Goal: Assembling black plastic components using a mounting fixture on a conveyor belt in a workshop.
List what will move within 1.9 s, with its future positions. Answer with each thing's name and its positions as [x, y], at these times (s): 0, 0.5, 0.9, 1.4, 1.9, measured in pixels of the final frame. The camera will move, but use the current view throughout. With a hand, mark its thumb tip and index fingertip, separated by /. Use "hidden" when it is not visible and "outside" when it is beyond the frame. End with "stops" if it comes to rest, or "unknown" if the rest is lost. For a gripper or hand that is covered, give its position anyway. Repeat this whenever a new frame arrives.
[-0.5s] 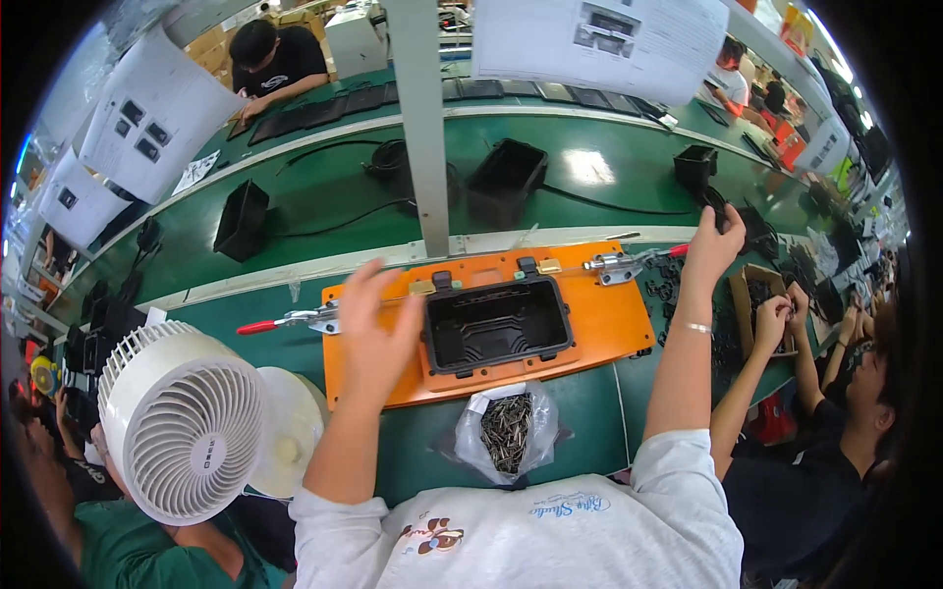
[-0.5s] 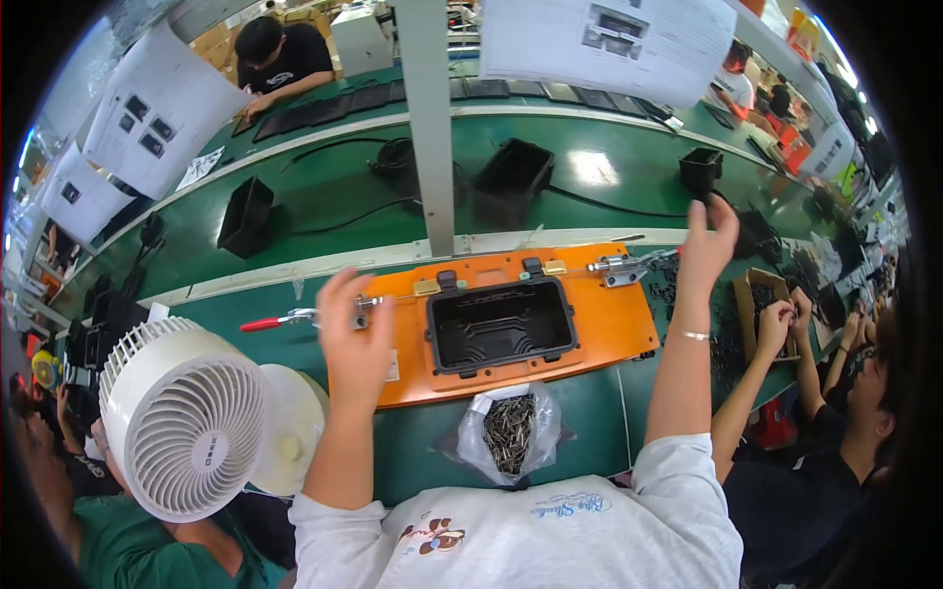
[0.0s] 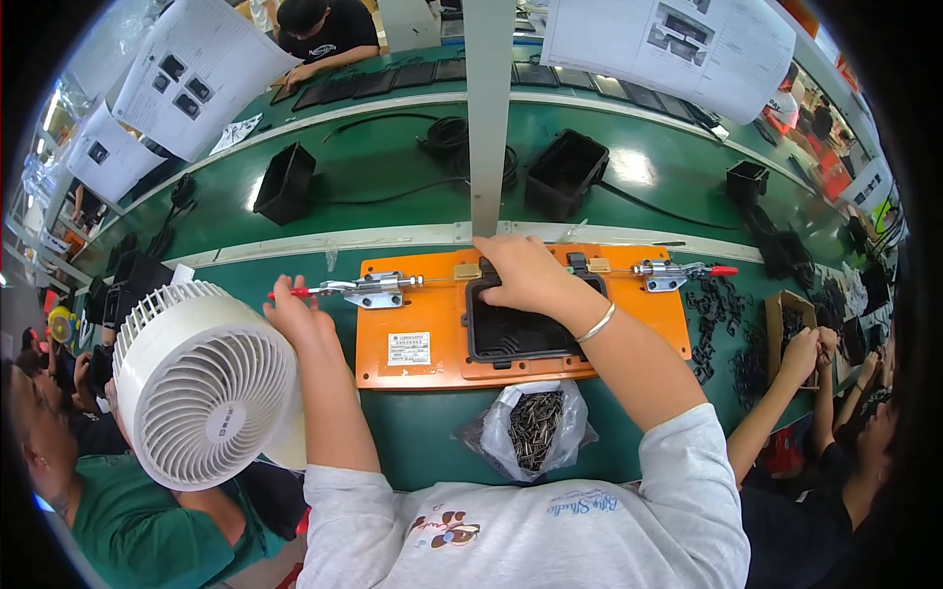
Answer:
toggle clamp lever with red handle: [290, 293] [262, 257] [258, 256] [264, 254] [400, 253]
left hand: [285, 272]/[272, 290] [264, 229]/[263, 243] [261, 233]/[265, 243] [266, 232]/[269, 240] [405, 244]/[394, 240]
right hand: [486, 296]/[476, 242] [488, 294]/[477, 240] [487, 268]/[486, 250] stops

